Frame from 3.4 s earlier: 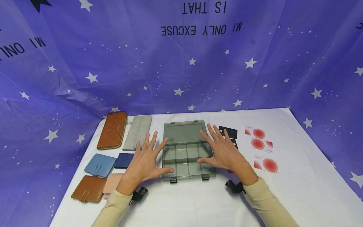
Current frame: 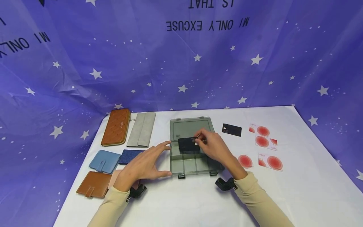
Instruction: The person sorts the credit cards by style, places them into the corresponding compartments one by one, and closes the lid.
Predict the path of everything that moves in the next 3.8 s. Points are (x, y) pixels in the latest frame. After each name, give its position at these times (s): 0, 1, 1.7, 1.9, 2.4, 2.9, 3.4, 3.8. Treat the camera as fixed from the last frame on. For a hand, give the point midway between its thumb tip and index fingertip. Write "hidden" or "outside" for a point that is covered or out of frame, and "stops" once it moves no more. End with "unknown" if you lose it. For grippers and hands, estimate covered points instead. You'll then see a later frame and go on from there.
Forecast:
black credit card: (189, 145) (182, 153) (182, 150) (182, 150) (182, 150) (182, 150) (182, 150) hidden
black credit card: (231, 130) (231, 130) (232, 129) (232, 130) (233, 131) (224, 125) (191, 146) (183, 149)
right hand: (195, 140) (187, 146) (234, 127) (236, 129) (236, 132) (228, 123) (194, 143) (187, 147)

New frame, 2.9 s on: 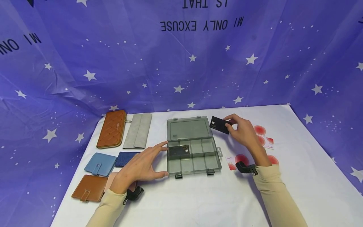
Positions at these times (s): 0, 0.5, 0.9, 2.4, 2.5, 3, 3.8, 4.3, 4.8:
black credit card: (220, 125) (187, 147) (180, 150) stops
right hand: (224, 123) (190, 143) (184, 148) (221, 128) (230, 126) (257, 129) (263, 132) (263, 134) (261, 124)

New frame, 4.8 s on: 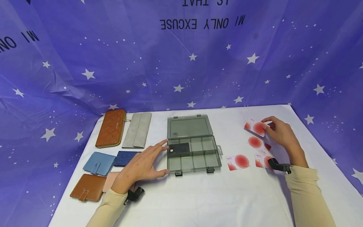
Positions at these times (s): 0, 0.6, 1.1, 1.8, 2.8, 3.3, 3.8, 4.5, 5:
red and white card: (255, 127) (204, 141) (187, 161) (180, 164) stops
red and white card: (259, 144) (259, 144) (259, 144) (259, 144) (259, 144) (256, 145) (257, 144) (225, 141) (190, 158)
right hand: (262, 125) (211, 138) (191, 158) (186, 163) (243, 137) (260, 145) (263, 146) (233, 140) (197, 155)

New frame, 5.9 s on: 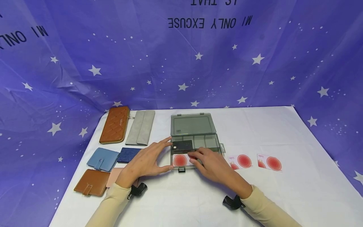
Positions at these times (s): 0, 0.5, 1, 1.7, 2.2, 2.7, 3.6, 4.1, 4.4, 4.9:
red and white card: (241, 161) (241, 161) (241, 161) (240, 161) (242, 161) (237, 149) (189, 159) (183, 160) stops
right hand: (188, 159) (188, 162) (218, 152) (247, 161) (250, 160) (244, 148) (195, 159) (190, 159) (190, 159) (216, 150)

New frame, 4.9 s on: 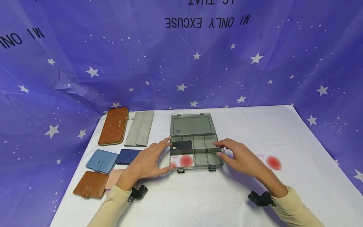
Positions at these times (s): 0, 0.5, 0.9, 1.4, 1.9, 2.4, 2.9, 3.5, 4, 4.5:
red and white card: (270, 162) (270, 162) (270, 162) (270, 162) (259, 156) (226, 145) (191, 157) (182, 161) stops
left hand: (171, 156) (171, 156) (171, 156) (171, 156) (171, 156) (171, 156) (171, 156) (171, 155) (169, 136) (172, 123)
right hand: (215, 150) (254, 152) (271, 162) (276, 166) (267, 154) (235, 144) (197, 154) (188, 158) (192, 141) (210, 122)

